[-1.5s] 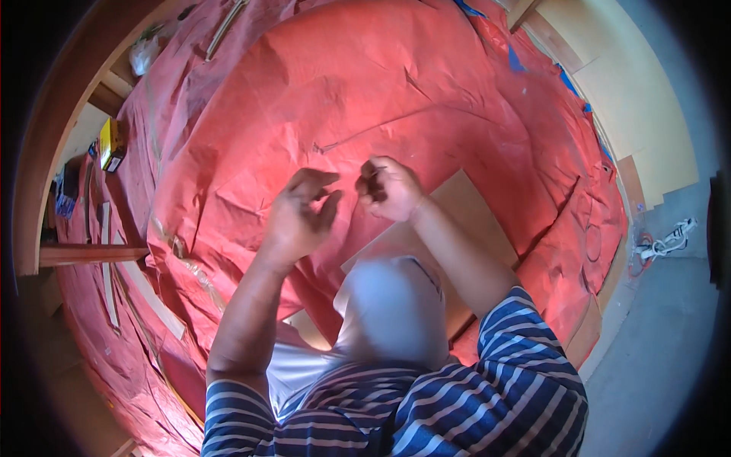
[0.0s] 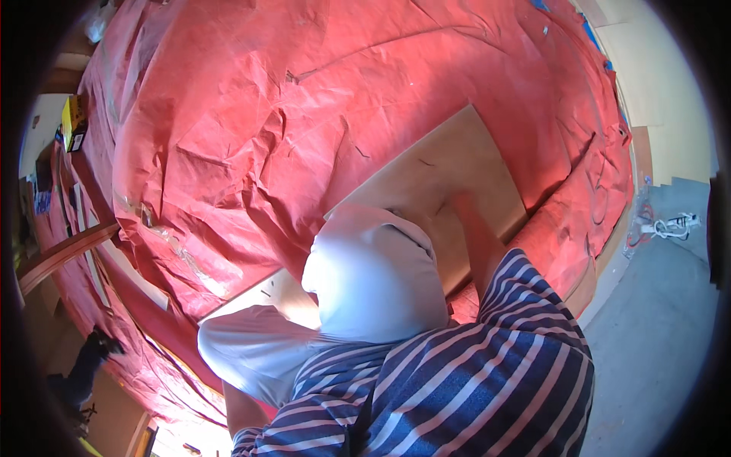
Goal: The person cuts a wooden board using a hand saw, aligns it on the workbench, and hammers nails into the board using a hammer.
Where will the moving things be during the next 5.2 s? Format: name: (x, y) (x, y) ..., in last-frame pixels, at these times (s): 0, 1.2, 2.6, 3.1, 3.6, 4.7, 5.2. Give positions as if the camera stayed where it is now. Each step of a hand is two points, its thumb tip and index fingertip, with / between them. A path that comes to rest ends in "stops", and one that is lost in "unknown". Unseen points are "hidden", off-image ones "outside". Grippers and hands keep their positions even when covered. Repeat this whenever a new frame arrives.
left hand: (217, 309)/(211, 303) (271, 325)/(266, 321) (170, 447)/(172, 440) unknown
right hand: (445, 193)/(452, 191) (411, 133)/(412, 131) unknown

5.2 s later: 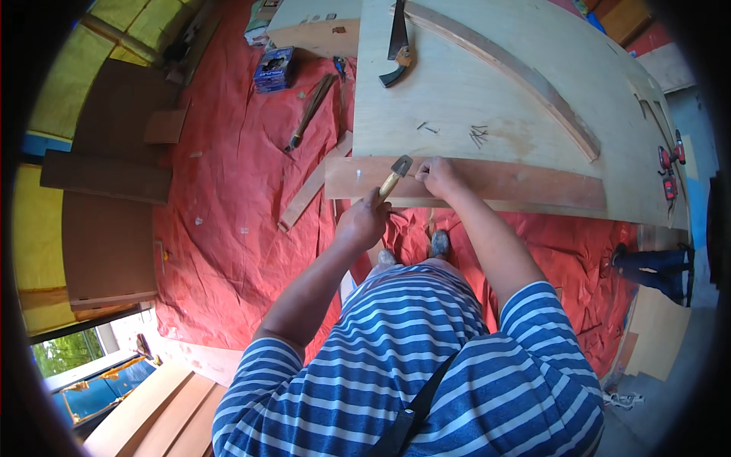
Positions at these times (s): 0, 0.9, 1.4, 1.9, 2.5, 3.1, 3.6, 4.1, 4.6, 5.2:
claw hammer with light wooden handle: (389, 183) (393, 186) (457, 97) (294, 191) (323, 222) (341, 195) (340, 193) (330, 193) (332, 196) (328, 189)
steel nail: (413, 176) (419, 170) (410, 168) (401, 167) (372, 171) hidden hidden (362, 178) stops
left hand: (386, 205)/(377, 192) (390, 209)/(380, 196) (432, 136)/(431, 132) (310, 207)/(304, 201) (328, 245)/(320, 235) (340, 220)/(329, 204) (341, 219)/(331, 203) (332, 219)/(323, 205) stops
right hand: (418, 175)/(422, 175) (418, 173)/(422, 173) (427, 168)/(422, 164) (408, 167)/(407, 165) (367, 174)/(368, 171) (365, 183)/(367, 182) (364, 182)/(366, 182) (381, 204)/(386, 156) (387, 200)/(394, 151) (386, 200)/(395, 152)

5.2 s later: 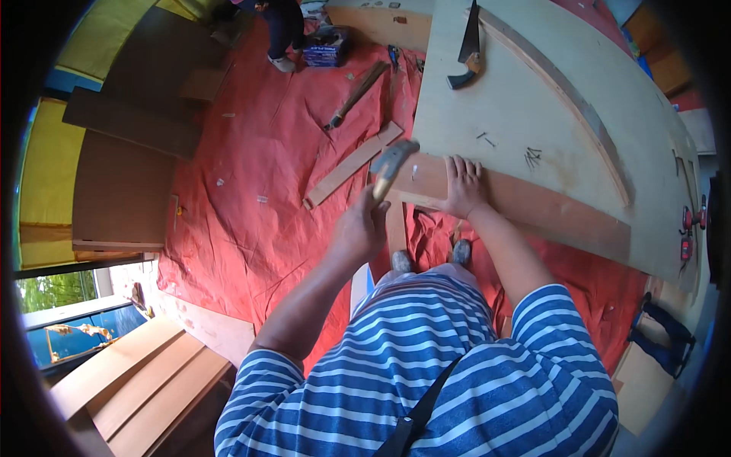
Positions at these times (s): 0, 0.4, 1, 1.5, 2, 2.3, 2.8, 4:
claw hammer with light wooden handle: (385, 179) (385, 183) (391, 185) (361, 187) (391, 194) (376, 191) (384, 179) (400, 216)
left hand: (385, 206)/(375, 196) (386, 211)/(375, 192) (391, 213)/(380, 207) (384, 207)/(369, 189) (385, 213)/(376, 211) (382, 211)/(373, 208) (392, 205)/(380, 204) (406, 241)/(394, 237)
right hand: (431, 201)/(449, 155) (431, 203)/(450, 155) (432, 201)/(450, 154) (433, 201)/(451, 153) (429, 201)/(448, 155) (427, 201)/(446, 153) (429, 202)/(448, 155) (526, 163)/(526, 165)

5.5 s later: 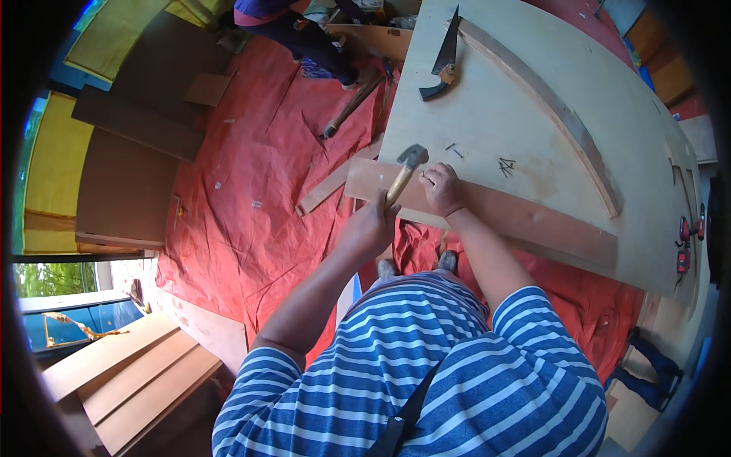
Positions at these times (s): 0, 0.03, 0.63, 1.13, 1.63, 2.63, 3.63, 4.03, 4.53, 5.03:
claw hammer with light wooden handle: (402, 178) (403, 180) (405, 183) (405, 184) (403, 186) (401, 195) (402, 190) (400, 185) (392, 201) (392, 209)
left hand: (393, 205)/(383, 195) (394, 206)/(384, 197) (396, 209)/(386, 198) (395, 211)/(385, 199) (393, 212)/(385, 201) (396, 211)/(385, 204) (399, 210)/(385, 209) (402, 211)/(388, 211) (395, 220)/(383, 219) (399, 227)/(387, 229)
right hand: (421, 179)/(424, 179) (421, 179)/(423, 179) (420, 181)/(424, 178) (434, 221)/(455, 174) (438, 221)/(455, 178) (440, 219)/(455, 175) (437, 216)/(453, 173) (436, 219)/(453, 177) (490, 168)/(488, 166) (503, 165)/(504, 164)

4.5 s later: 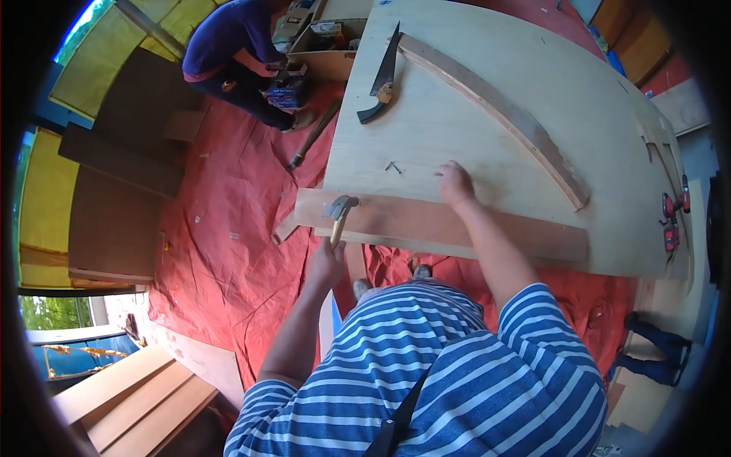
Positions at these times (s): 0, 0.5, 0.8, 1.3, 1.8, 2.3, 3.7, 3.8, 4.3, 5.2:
claw hammer with light wooden handle: (338, 225) (341, 232) (347, 231) (370, 234) (398, 230) (403, 225) (398, 228) (400, 233) (397, 231) (372, 229)
steel nail: hidden hidden (428, 204) (416, 218) (427, 217) (422, 218) (421, 219) (426, 218) (426, 215) (483, 221)
left hand: (342, 243)/(332, 243) (348, 248)/(339, 252) (352, 252)/(343, 254) (368, 257)/(357, 252) (389, 252)/(380, 249) (392, 251)/(382, 251) (389, 253)/(379, 252) (389, 255)/(378, 253) (388, 252)/(379, 249) (368, 251)/(358, 249)
right hand: (436, 180)/(435, 178) (451, 175)/(452, 173) (431, 203)/(432, 205) (425, 218)/(429, 216) (427, 219)/(427, 218) (425, 220)/(428, 220) (426, 221)/(427, 222) (426, 222)/(427, 222) (426, 221)/(427, 220) (470, 219)/(471, 221)

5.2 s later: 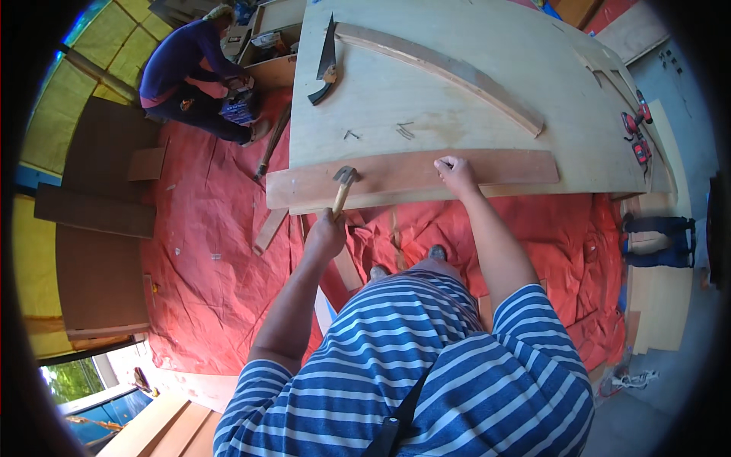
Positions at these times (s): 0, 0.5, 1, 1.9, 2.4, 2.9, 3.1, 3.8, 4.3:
claw hammer with light wooden handle: (342, 194) (357, 186) (417, 187) (423, 188) (418, 183) (419, 184) (420, 190) (414, 191) (410, 191)
steel nail: (447, 165) (439, 177) (436, 179) (437, 181) hidden hidden hidden hidden hidden
left hand: (343, 215)/(333, 218) (362, 215)/(353, 207) (410, 213)/(399, 207) (414, 213)/(403, 206) (409, 209)/(398, 199) (412, 215)/(399, 203) (417, 213)/(404, 202) (414, 211)/(404, 200) (410, 213)/(398, 210)
right hand: (434, 166)/(436, 168) (432, 178)/(433, 178) (432, 179)/(433, 179) (431, 183)/(434, 182) (453, 201)/(454, 147) (448, 199)/(453, 150) stops

